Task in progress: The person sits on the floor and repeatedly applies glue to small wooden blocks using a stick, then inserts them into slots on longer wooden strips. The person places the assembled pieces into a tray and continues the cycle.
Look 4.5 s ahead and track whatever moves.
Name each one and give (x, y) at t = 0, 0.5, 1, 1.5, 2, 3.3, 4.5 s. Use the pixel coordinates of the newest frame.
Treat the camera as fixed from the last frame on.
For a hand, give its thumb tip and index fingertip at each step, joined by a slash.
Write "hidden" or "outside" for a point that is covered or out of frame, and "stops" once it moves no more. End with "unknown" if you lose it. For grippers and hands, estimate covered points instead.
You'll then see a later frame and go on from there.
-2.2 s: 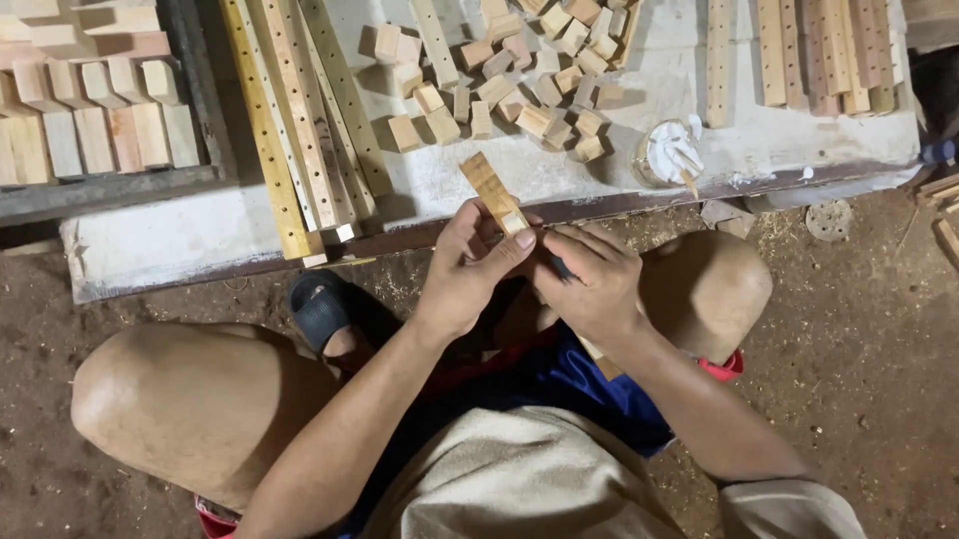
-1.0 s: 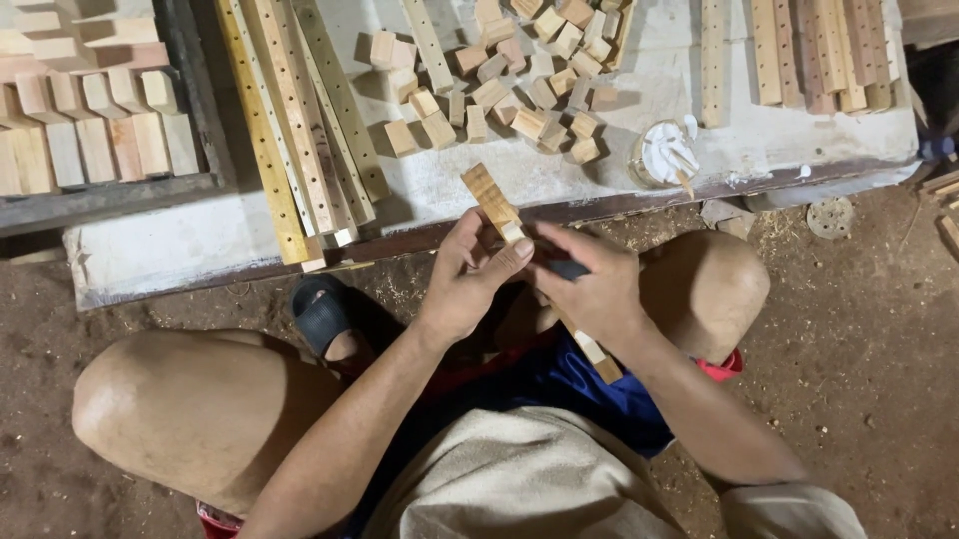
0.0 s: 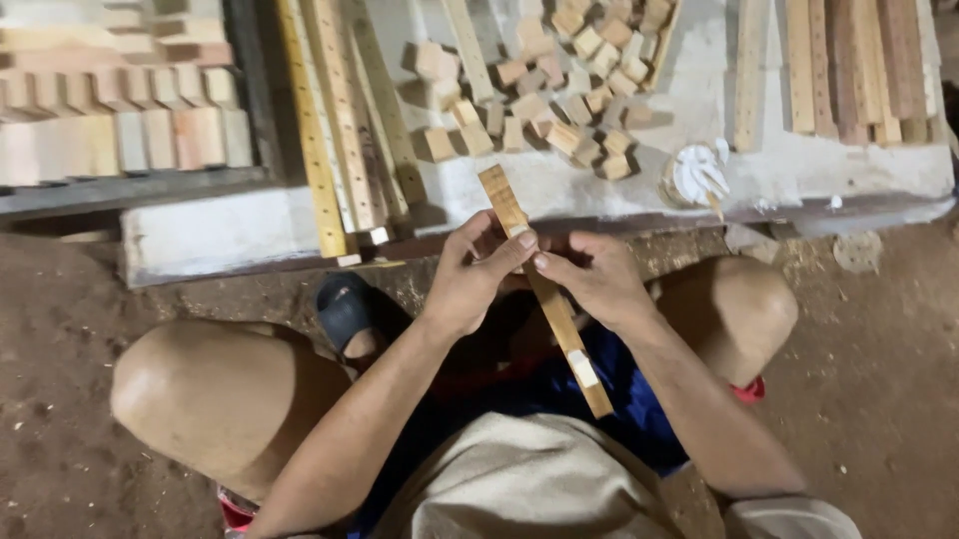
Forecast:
brown wooden strip with two attached blocks: (545, 292) (425, 186) (170, 103) (117, 142) (121, 129) (125, 122) (115, 137)
left hand: (542, 232)/(537, 222) (344, 117)/(346, 120) (74, 146)/(71, 141) outside outside (10, 198)/(24, 206) (5, 197)/(19, 206)
right hand: (539, 255)/(551, 261) (449, 225)/(483, 215) (187, 153)/(199, 121) (139, 160)/(153, 143) (157, 147)/(179, 132) (144, 143)/(176, 121) (130, 160)/(147, 133)

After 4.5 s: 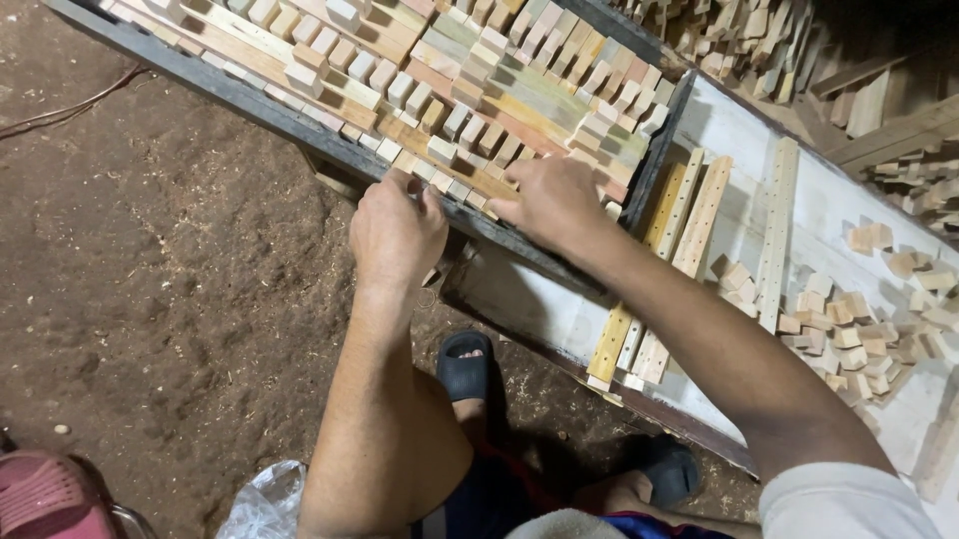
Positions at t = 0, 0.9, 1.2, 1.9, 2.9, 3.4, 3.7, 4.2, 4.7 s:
left hand: (438, 200)/(426, 202) (491, 225)/(483, 235) (510, 226)/(502, 233) (511, 225)/(503, 227) (533, 210)/(521, 200) (750, 357)/(763, 334) (731, 373)/(744, 352) (723, 384)/(735, 356) (799, 437)/(794, 406)
right hand: (497, 209)/(514, 196) (581, 261)/(588, 252) (579, 256)/(590, 248) (589, 253)/(599, 243) (615, 257)/(622, 245) (757, 389)/(753, 374) (831, 417)/(832, 405) (862, 448)/(856, 429) (756, 453)/(741, 410)

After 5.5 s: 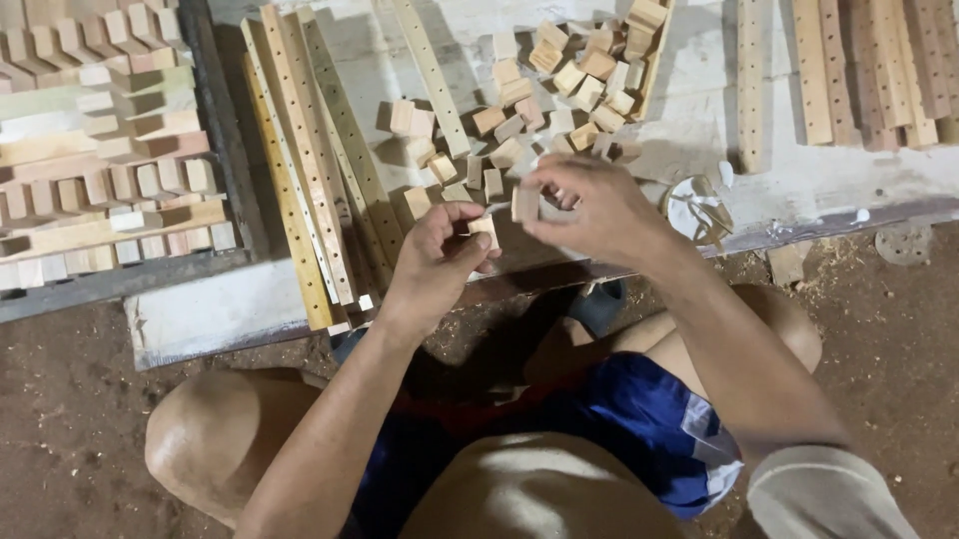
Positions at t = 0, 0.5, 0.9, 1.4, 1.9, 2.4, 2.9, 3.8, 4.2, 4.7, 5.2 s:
small light tan wooden block: (482, 231) (485, 231) (493, 235) (504, 239) (593, 232) (599, 245) (594, 246) (600, 247) (621, 244) (616, 252) (612, 258)
small pinkish wooden block: (524, 204) (512, 231) (519, 234) (534, 235) hidden hidden hidden hidden hidden hidden hidden
thin glue applicator stick: (708, 212) (708, 212) (708, 212) (708, 212) (719, 218) (710, 221) (723, 209) (701, 231) (712, 233) (654, 253) (644, 256)
left hand: (485, 238)/(479, 212) (499, 244)/(487, 205) (511, 252)/(500, 213) (517, 258)/(506, 216) (595, 243)/(585, 211) (604, 255)/(591, 226) (597, 256)/(587, 228) (602, 258)/(593, 231) (616, 249)/(625, 217) (606, 258)/(625, 221) (602, 260)/(621, 225)
right hand: (530, 226)/(525, 189) (527, 257)/(514, 222) (536, 256)/(520, 224) (553, 254)/(539, 230) (738, 228)/(730, 225) (737, 236)/(736, 248) (743, 217)/(729, 210) (738, 249)/(719, 261) (745, 245)/(724, 248) (680, 274)/(667, 270) (663, 275)/(654, 265)

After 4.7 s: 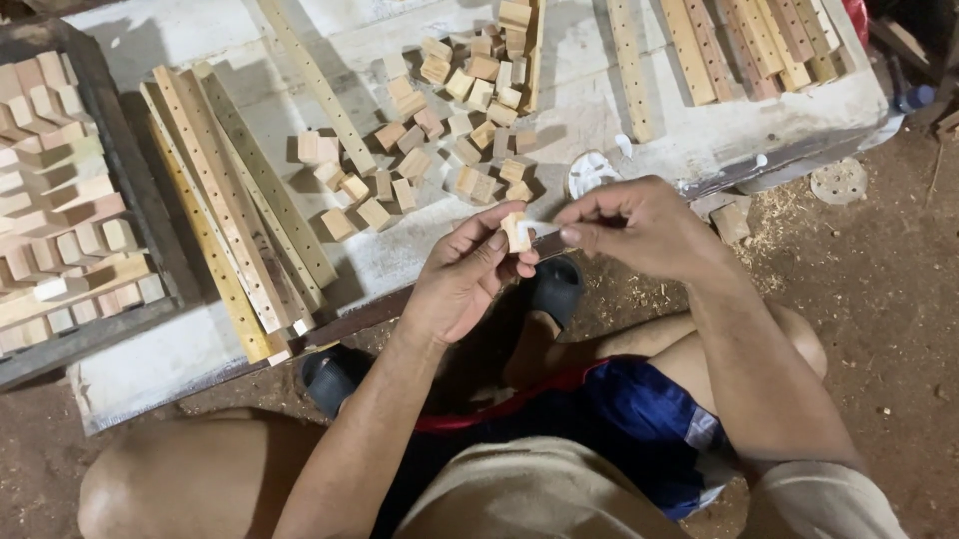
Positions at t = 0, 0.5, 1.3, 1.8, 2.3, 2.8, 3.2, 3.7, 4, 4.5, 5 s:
small light tan wooden block: (515, 232) (510, 238) (500, 246) (484, 275) (397, 257) hidden hidden hidden hidden hidden hidden
thin glue applicator stick: (554, 228) (548, 232) (539, 250) (542, 202) (512, 205) (599, 169) (596, 172) (569, 187) (607, 171) (612, 163) (608, 155)
left hand: (504, 239)/(520, 203) (498, 241)/(516, 206) (489, 249)/(507, 213) (489, 286)/(494, 251) (399, 276)/(387, 264) (416, 239)/(392, 216) (450, 205)/(466, 166) (457, 200)/(473, 177) (448, 196)/(445, 165) (512, 164)/(512, 115) (497, 114)/(511, 71)
right hand: (573, 240)/(562, 240) (560, 245)/(552, 237) (557, 252)/(550, 260) (557, 212)/(546, 214) (536, 227)/(525, 221) (612, 182)/(604, 175) (615, 189)/(607, 183) (599, 202)/(581, 199) (632, 188)/(621, 182) (634, 180)/(623, 176) (628, 159)/(620, 154)

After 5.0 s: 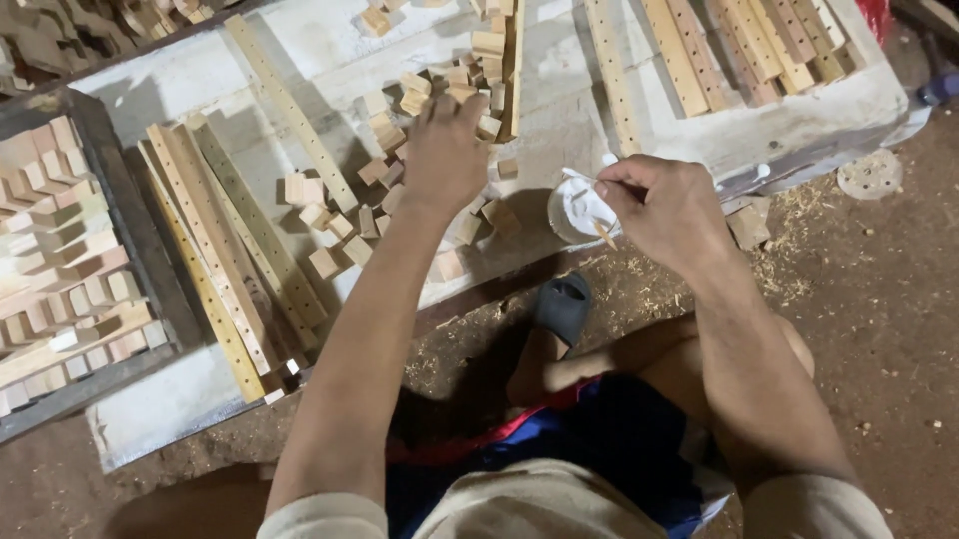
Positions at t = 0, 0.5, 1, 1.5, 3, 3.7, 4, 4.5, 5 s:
thin glue applicator stick: (586, 180) (587, 181) (594, 175) (603, 205) (543, 295) (625, 185) (631, 182) (625, 185) (547, 283)
small pale cream wooden block: hidden hidden hidden (493, 198) (511, 287) stops
left hand: (475, 143)/(486, 99) (441, 128)/(444, 107) (478, 123)/(490, 82) (494, 232)/(484, 174) (507, 310)/(509, 261) (511, 301)/(514, 258) (519, 299)/(520, 262) (516, 304)/(518, 267) (508, 305)/(513, 260)
right hand: (602, 186)/(595, 180) (605, 189)/(596, 180) (611, 187)/(605, 175) (623, 224)/(613, 218) (555, 301)/(554, 308) (641, 205)/(627, 197) (642, 199)/(635, 187) (651, 199)/(639, 194) (565, 289)/(548, 285)

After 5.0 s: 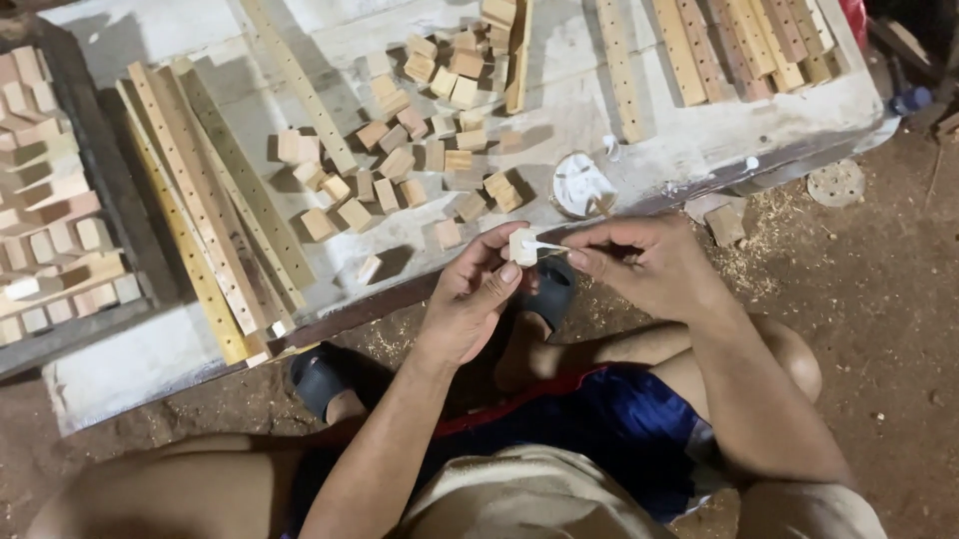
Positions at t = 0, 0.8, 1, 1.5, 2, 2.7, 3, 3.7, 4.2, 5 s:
thin glue applicator stick: (556, 247) (597, 193) (595, 198) (576, 193) stops
small pale cream wooden block: (523, 247) (509, 246) (508, 248) (474, 258) (413, 246) (401, 217) (459, 241) (439, 316) (423, 322) (418, 318)
pale wooden strip with drilled holes: (193, 198) (193, 198) (193, 198) (193, 198) (195, 186) (274, 237) (361, 276) (453, 328) (440, 338) (432, 332)
left hand: (514, 269)/(519, 226) (505, 270)/(504, 233) (506, 270)/(507, 239) (456, 274)/(477, 279) (257, 239)/(202, 246) (351, 289)/(327, 254) (309, 274)/(298, 245) (452, 344)/(431, 272) (439, 328)/(424, 285) (440, 344)/(403, 276)
right hand: (575, 252)/(557, 248) (606, 229)/(593, 216) (614, 218)/(602, 210) (479, 269)/(483, 232) (400, 270)/(421, 232) (391, 237)/(411, 226) (454, 259)/(481, 246) (446, 327)/(467, 310) (422, 330)/(435, 330) (429, 331)/(442, 306)

